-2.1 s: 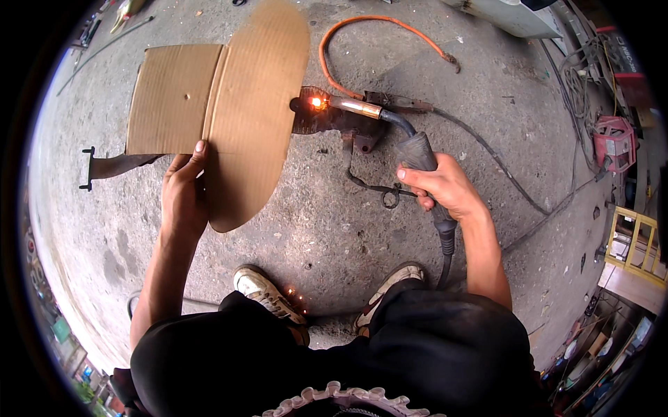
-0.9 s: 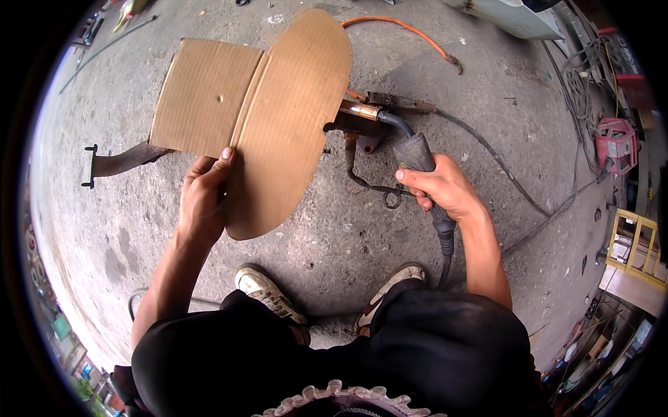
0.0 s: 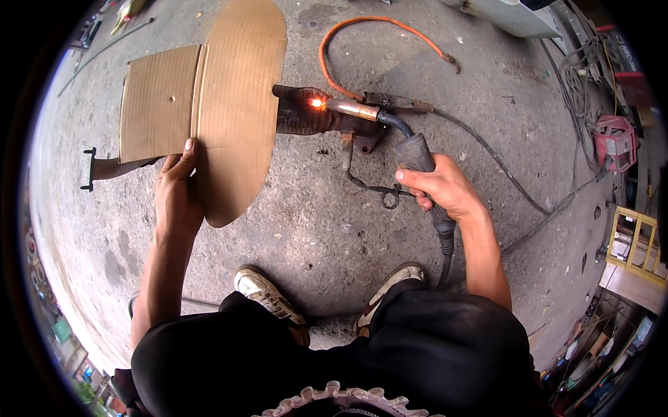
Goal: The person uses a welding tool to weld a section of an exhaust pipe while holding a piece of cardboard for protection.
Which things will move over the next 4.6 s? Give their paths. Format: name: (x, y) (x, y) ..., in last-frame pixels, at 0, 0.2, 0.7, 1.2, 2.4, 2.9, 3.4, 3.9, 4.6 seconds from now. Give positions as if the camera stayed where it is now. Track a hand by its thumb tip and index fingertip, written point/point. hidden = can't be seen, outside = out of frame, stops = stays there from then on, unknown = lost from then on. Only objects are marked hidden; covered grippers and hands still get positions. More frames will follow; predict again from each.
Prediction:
brown cardboard shield: (212, 111) (242, 117) (268, 123) (218, 113) (230, 115) (244, 118) (261, 126) (243, 121) (236, 119)
left hand: (189, 140)/(203, 141) (208, 143)/(219, 153) (233, 149)/(240, 160) (195, 141)/(205, 148) (201, 143)/(211, 147) (211, 146)/(220, 155) (227, 152)/(236, 157) (208, 146)/(217, 152) (207, 145)/(217, 152)

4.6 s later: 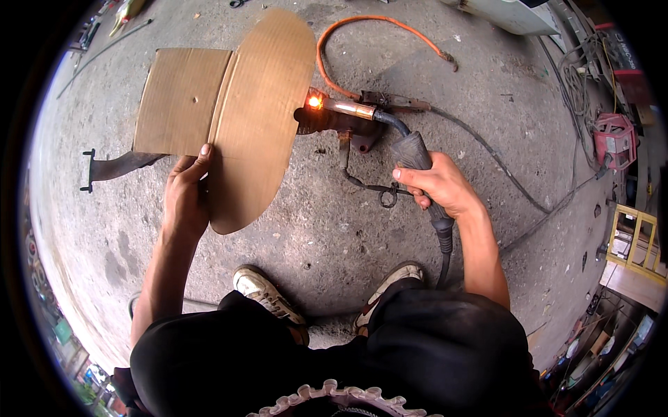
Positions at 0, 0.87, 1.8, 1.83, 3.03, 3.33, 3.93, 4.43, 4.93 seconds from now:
brown cardboard shield: (235, 119) (225, 114) (257, 125) (257, 124) (265, 126) (237, 118) (245, 121) (263, 127) (219, 112)
left hand: (206, 145)/(216, 152) (196, 142)/(206, 148) (223, 153)/(232, 157) (222, 152)/(231, 156) (230, 154)/(237, 160) (205, 145)/(215, 151) (214, 149)/(222, 159) (229, 155)/(237, 157) (192, 142)/(203, 145)

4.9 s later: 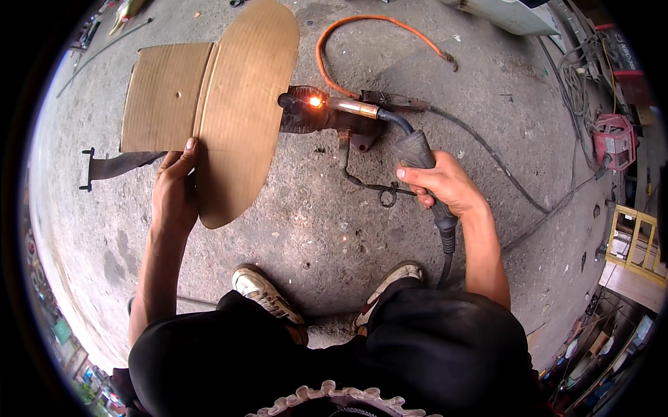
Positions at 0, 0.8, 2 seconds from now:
brown cardboard shield: (218, 112) (256, 122) (256, 123)
left hand: (191, 141)/(202, 144) (222, 152)/(230, 154) (222, 152)/(231, 153)

